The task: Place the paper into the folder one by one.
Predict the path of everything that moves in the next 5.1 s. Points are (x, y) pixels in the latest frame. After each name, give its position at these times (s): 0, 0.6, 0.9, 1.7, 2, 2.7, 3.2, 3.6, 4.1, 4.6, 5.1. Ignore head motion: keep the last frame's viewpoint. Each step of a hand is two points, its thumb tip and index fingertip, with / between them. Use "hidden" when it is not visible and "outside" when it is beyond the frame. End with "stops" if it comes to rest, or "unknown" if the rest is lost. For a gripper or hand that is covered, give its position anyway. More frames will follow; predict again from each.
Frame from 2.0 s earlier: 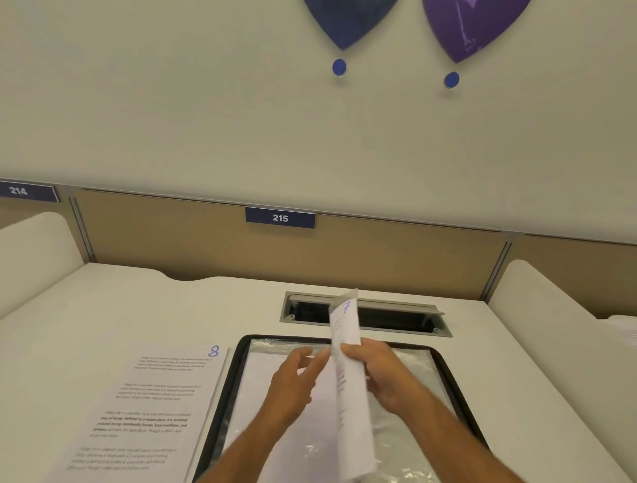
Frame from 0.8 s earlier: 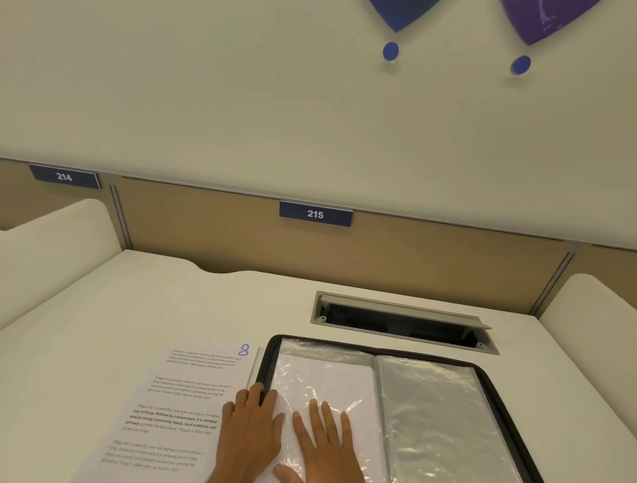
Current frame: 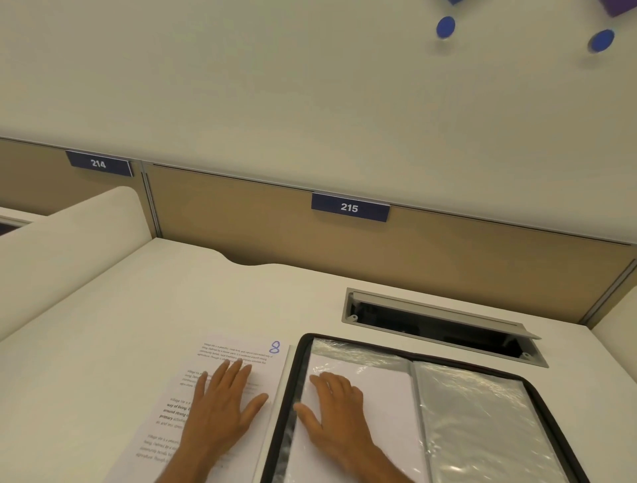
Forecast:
printed sheet numbered 8: (207, 413) (207, 413) (212, 397) (203, 398) (213, 399) (260, 393) (373, 400) (473, 386) (555, 340) (534, 327) (541, 293)
left hand: (260, 393)/(243, 386) (255, 403)/(237, 373) (254, 401)/(235, 371) (249, 398)/(234, 368) (239, 396)/(233, 368) (232, 352)/(199, 331) (339, 386)/(324, 354) (397, 362)/(391, 349) (445, 368)/(440, 350) (428, 396)/(435, 380) (425, 395)/(435, 382)
right hand: (300, 404)/(310, 371) (258, 373)/(286, 333) (256, 375)/(277, 363) (248, 388)/(252, 343) (246, 394)/(250, 379) (296, 386)/(295, 374) (404, 404)/(400, 388) (498, 397)/(492, 382) (567, 358)/(565, 346) (543, 345)/(544, 335) (538, 321)/(541, 311)

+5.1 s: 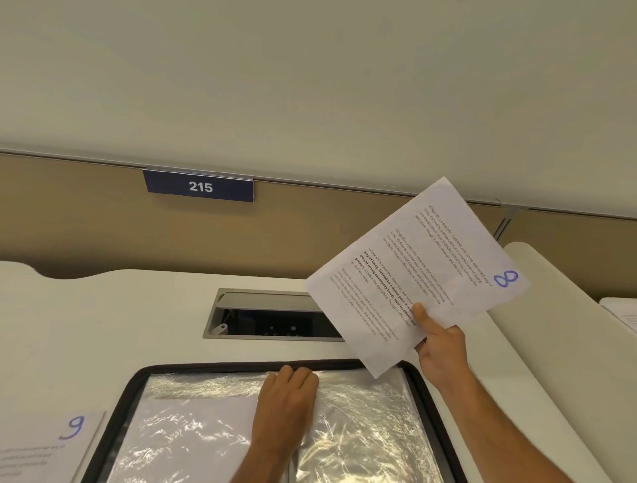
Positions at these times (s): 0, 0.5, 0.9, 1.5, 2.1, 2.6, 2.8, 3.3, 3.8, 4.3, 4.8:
printed sheet numbered 8: (413, 276) (386, 268) (376, 296) (372, 308) (351, 362) (356, 393) (357, 415) (356, 430) (359, 443) (363, 454) (364, 461)
left hand: (304, 413)/(312, 397) (310, 408)/(314, 392) (309, 410)/(314, 398) (318, 381)/(307, 377) (317, 376)/(315, 372) (320, 368)/(318, 368) (319, 368)/(319, 366) (318, 367)/(319, 366) (317, 367)/(319, 367) (318, 367)/(319, 367) (302, 388)/(298, 374)
right hand: (414, 307)/(419, 292) (387, 301)/(394, 284) (391, 323)/(391, 306) (392, 328)/(387, 307) (372, 361)/(364, 343) (375, 350)/(371, 346) (381, 367)/(376, 360) (377, 366)/(379, 362) (383, 386)/(372, 388) (379, 407)/(385, 400) (371, 398)/(376, 382)

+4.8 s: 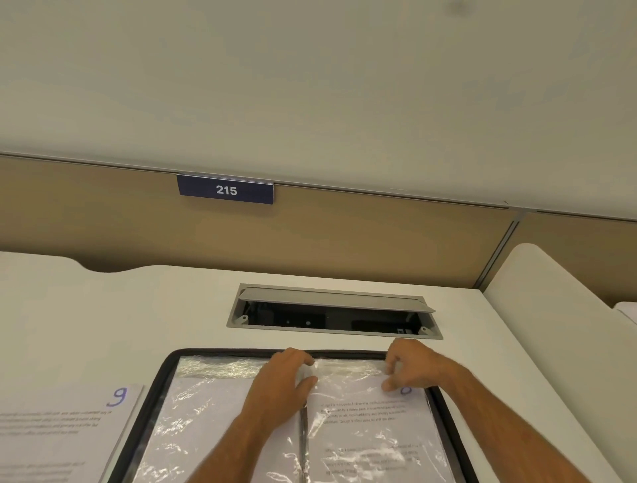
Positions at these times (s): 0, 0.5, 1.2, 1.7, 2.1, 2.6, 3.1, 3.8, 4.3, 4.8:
printed sheet numbered 8: (373, 440) (380, 467) outside outside outside outside outside outside stops
printed sheet numbered 9: (58, 440) (58, 440) (58, 440) (58, 440) (58, 440) (58, 440) (58, 440) (58, 440) (58, 440) (87, 471)
clear plastic sleeve: (373, 428) (380, 456) outside outside outside outside outside (185, 482) stops
left hand: (316, 372)/(313, 359) (276, 450)/(265, 425) outside/(211, 480) outside outside/(208, 455) (166, 453)/(162, 415) outside/(161, 470) outside/(120, 441) outside/(54, 447) outside/(56, 437)
right hand: (380, 385)/(385, 370) (406, 420)/(419, 407) (439, 480)/(432, 462) (385, 447)/(379, 427) (272, 443)/(273, 425) outside/(210, 427) outside/(239, 464) outside/(218, 419) (59, 459)/(131, 375) (72, 448)/(122, 389)

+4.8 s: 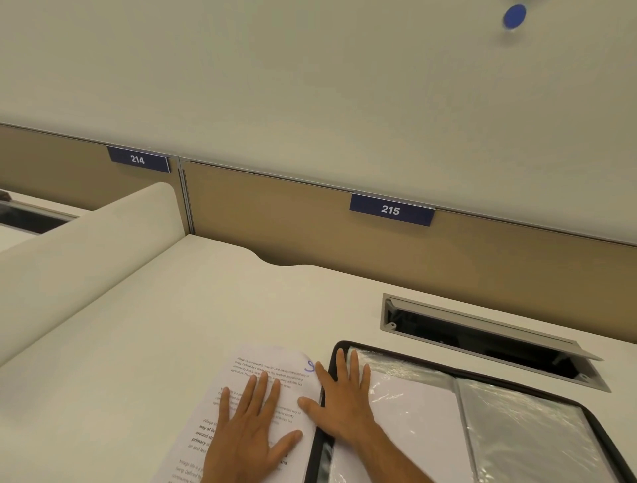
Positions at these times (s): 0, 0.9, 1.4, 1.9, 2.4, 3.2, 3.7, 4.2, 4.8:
printed sheet numbered 9: (244, 423) (258, 418) (345, 425) (461, 453) (567, 411) (636, 354) (617, 313) (578, 321) (562, 346)
clear plastic sleeve: (535, 440) (535, 440) (535, 440) (535, 440) (535, 440) (535, 440) (564, 449) (563, 446) (562, 436)
left hand: (294, 430)/(271, 387) (280, 408)/(254, 364) (325, 382)/(277, 341) (423, 419)/(390, 368) (470, 385)/(457, 365) (491, 403)/(492, 396) (491, 402)/(495, 400) (489, 404)/(493, 398) (496, 384)/(492, 382)
right hand: (296, 397)/(315, 362) (291, 411)/(298, 400) (391, 412)/(388, 403) (492, 449)/(483, 429) (601, 416)/(587, 397) outside (621, 344)/(624, 333) (588, 352)/(592, 333) (587, 355)/(567, 340)

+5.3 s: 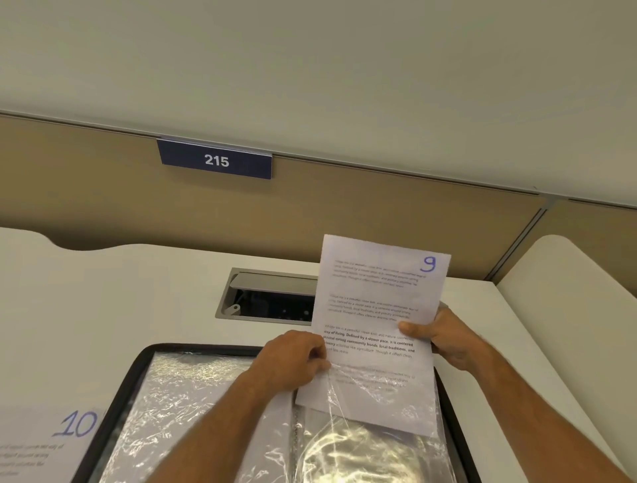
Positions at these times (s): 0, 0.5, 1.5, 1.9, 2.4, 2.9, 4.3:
printed sheet numbered 9: (376, 334) (375, 379) (369, 437) (373, 446) (375, 453) (380, 472) outside
clear plastic sleeve: (370, 426) (377, 430) (372, 436) (376, 441) (380, 450) outside outside
left hand: (331, 361)/(325, 358) (336, 363)/(333, 362) (334, 359)/(333, 359) (333, 359)/(333, 359) (328, 366)/(325, 348) (271, 443)/(264, 415) outside
right hand: (399, 328)/(396, 308) (396, 345)/(390, 335) (397, 370)/(389, 366) (384, 378)/(381, 383) (383, 384)/(392, 387) (406, 396)/(420, 384) outside

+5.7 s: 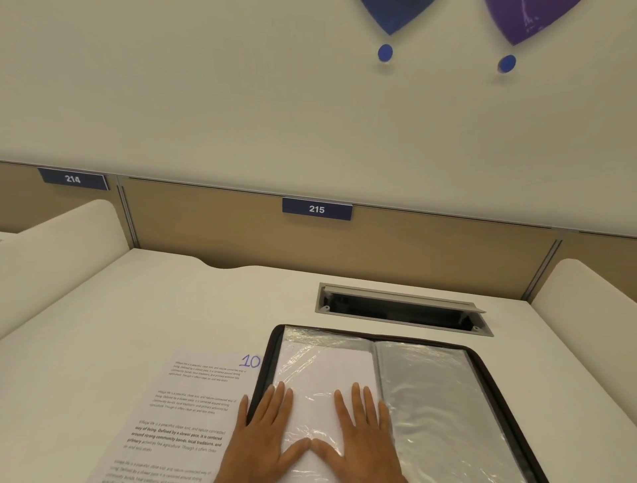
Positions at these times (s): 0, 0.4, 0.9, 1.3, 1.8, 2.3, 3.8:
printed sheet numbered 9: (323, 416) (320, 395) stops
printed sheet numbered 10: (179, 423) (179, 423) (179, 423) (179, 423) (195, 422) (192, 414) (397, 390)
clear plastic sleeve: (323, 410) (320, 389) stops
left hand: (306, 444)/(286, 405) (277, 415)/(264, 396) (234, 414)/(215, 384) (234, 411)/(214, 378) (226, 407)/(213, 377) (204, 411)/(206, 370) (375, 358)/(362, 342)
right hand: (311, 442)/(339, 409) (307, 440)/(333, 416) (250, 401)/(277, 354) (231, 390)/(262, 345) (222, 390)/(240, 372) (214, 411)/(226, 403) (439, 381)/(434, 372)

